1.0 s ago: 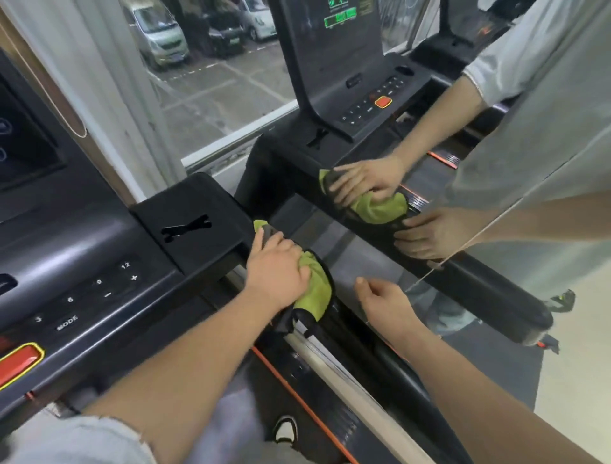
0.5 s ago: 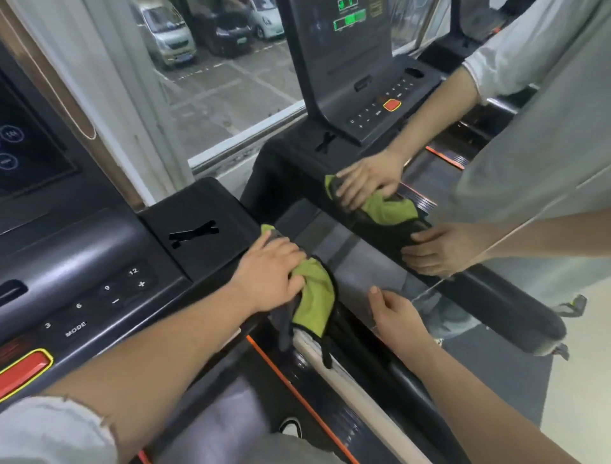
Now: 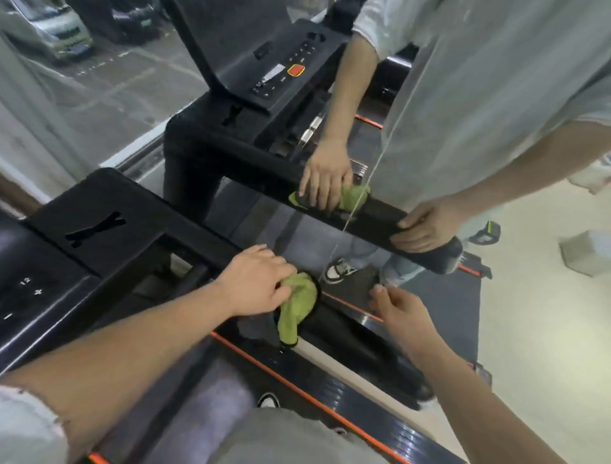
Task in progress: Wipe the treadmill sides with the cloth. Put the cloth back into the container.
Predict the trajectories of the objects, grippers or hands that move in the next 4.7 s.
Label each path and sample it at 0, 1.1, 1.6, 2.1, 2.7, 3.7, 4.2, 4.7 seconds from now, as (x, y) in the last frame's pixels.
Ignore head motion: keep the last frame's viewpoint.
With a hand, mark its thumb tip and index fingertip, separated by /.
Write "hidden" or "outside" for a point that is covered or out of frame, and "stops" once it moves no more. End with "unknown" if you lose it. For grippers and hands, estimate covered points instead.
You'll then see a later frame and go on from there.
green and grey cloth: (289, 304) (456, 425) outside (427, 396) outside hidden hidden hidden
left hand: (285, 288)/(281, 282) (448, 429)/(445, 411) (373, 417)/(367, 416) (440, 415)/(431, 407) outside unknown
right hand: (376, 282)/(374, 303) (526, 410)/(511, 428) (482, 417)/(470, 432) (480, 426)/(464, 428) outside unknown

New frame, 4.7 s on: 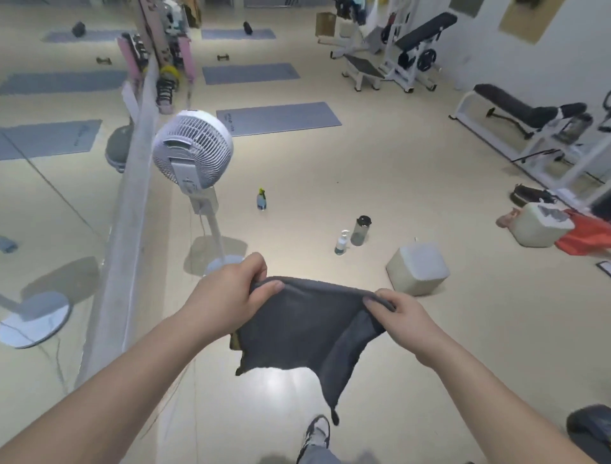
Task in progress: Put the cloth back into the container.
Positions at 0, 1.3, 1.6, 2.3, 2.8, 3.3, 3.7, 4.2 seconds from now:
green and grey cloth: (307, 330) (479, 180) (476, 196) (429, 247) (425, 256) (424, 261) (423, 251) (430, 258)
left hand: (279, 281)/(253, 286) (466, 163)/(463, 161) (461, 183)/(462, 180) (409, 243)/(410, 242) (418, 241)/(420, 241) (414, 246)/(408, 244) (423, 234)/(417, 232) (432, 260)/(430, 258)
right hand: (365, 302)/(377, 322) (511, 192)/(511, 196) (506, 209)/(500, 212) (442, 264)/(440, 264) (446, 269)/(444, 269) (443, 268)/(445, 267) (437, 263)/(439, 267) (442, 261)/(440, 264)

